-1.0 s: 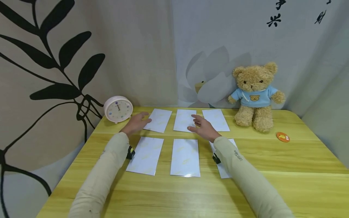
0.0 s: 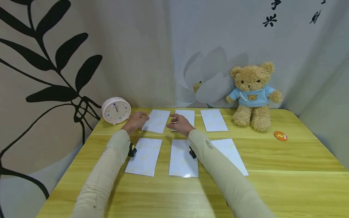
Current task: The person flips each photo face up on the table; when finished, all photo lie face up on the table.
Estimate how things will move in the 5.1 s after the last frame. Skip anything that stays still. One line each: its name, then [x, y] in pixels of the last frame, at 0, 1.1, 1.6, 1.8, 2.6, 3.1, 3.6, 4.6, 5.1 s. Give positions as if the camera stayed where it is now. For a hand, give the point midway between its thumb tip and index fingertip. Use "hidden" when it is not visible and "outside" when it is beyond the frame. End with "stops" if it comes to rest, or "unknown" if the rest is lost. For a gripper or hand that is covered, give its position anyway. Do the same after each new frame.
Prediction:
left hand: [145, 116] [143, 116] [145, 112] [146, 112] [150, 109] [152, 106] [152, 106] [148, 111] [147, 113]
right hand: [165, 120] [155, 121] [153, 115] [151, 114] [151, 112] [151, 107] [153, 107] [166, 117] [166, 118]

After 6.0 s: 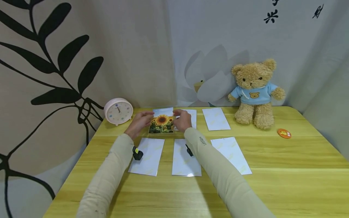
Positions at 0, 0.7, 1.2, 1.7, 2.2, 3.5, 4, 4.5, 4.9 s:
green leaves photo: [191, 119] [191, 119] [191, 119] [191, 119] [191, 119] [188, 118] [189, 117] [188, 113] [187, 110]
left hand: [151, 114] [152, 116] [154, 114] [171, 116] [177, 119] [174, 113] [180, 111] [184, 106] [185, 108]
right hand: [169, 116] [166, 116] [173, 112] [189, 116] [188, 120] [181, 115] [181, 113] [185, 106] [188, 105]

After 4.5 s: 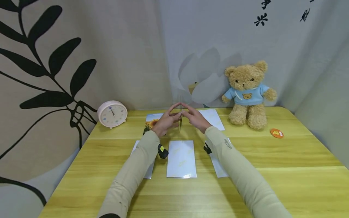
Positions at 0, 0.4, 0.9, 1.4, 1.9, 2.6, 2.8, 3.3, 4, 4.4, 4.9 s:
green leaves photo: [181, 115] [180, 111] [181, 113] [183, 118] [184, 120] [183, 121] [182, 122] [182, 122] [180, 121] stops
left hand: [178, 108] [179, 110] [174, 113] [173, 116] [171, 117] [170, 117] [171, 117] [172, 117] [196, 118] [199, 118] [199, 115]
right hand: [179, 107] [181, 106] [188, 111] [189, 115] [189, 117] [185, 119] [183, 120] [187, 118] [213, 118] [213, 119] [203, 115]

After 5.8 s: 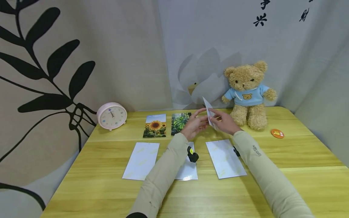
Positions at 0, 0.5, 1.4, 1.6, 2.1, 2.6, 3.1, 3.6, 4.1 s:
salad bowl photo: [209, 113] [210, 112] [208, 112] [209, 112] [211, 118] [211, 120] [212, 123] stops
left hand: [204, 112] [205, 109] [201, 110] [197, 111] [196, 115] [197, 117] [200, 119] [181, 125] [160, 141]
right hand: [205, 112] [206, 107] [211, 106] [215, 106] [215, 116] [213, 118] [214, 118] [215, 120] [205, 127]

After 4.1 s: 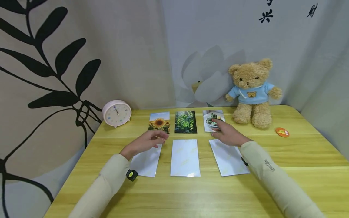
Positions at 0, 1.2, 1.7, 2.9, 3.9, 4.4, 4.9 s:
croissant and coffee photo: [147, 159] [147, 157] [146, 156] [153, 149] stops
left hand: [163, 138] [135, 155] [132, 148] [145, 139] [148, 140] [142, 143] [143, 143]
right hand: [208, 126] [154, 156] [149, 157] [146, 141] [156, 136] [159, 144] [161, 140]

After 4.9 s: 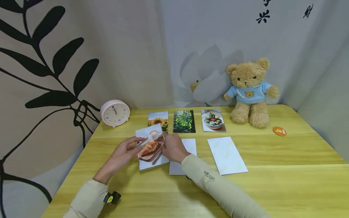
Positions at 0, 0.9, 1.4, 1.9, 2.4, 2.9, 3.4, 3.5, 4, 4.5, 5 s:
croissant and coffee photo: [152, 147] [151, 154] [150, 155] [152, 153] stops
photo with white back: [184, 154] [184, 154] [184, 154] [184, 154] [184, 154] [184, 154] [184, 154] [185, 155] [186, 152] [189, 150] [187, 147]
left hand: [141, 142] [143, 143] [144, 143] [149, 149] [166, 156] [169, 156] [167, 158] [169, 158] [167, 147] [177, 143] [182, 139]
right hand: [160, 139] [156, 145] [155, 145] [171, 147] [189, 153] [188, 153] [189, 152] [190, 152] [184, 152] [179, 148] [181, 142]

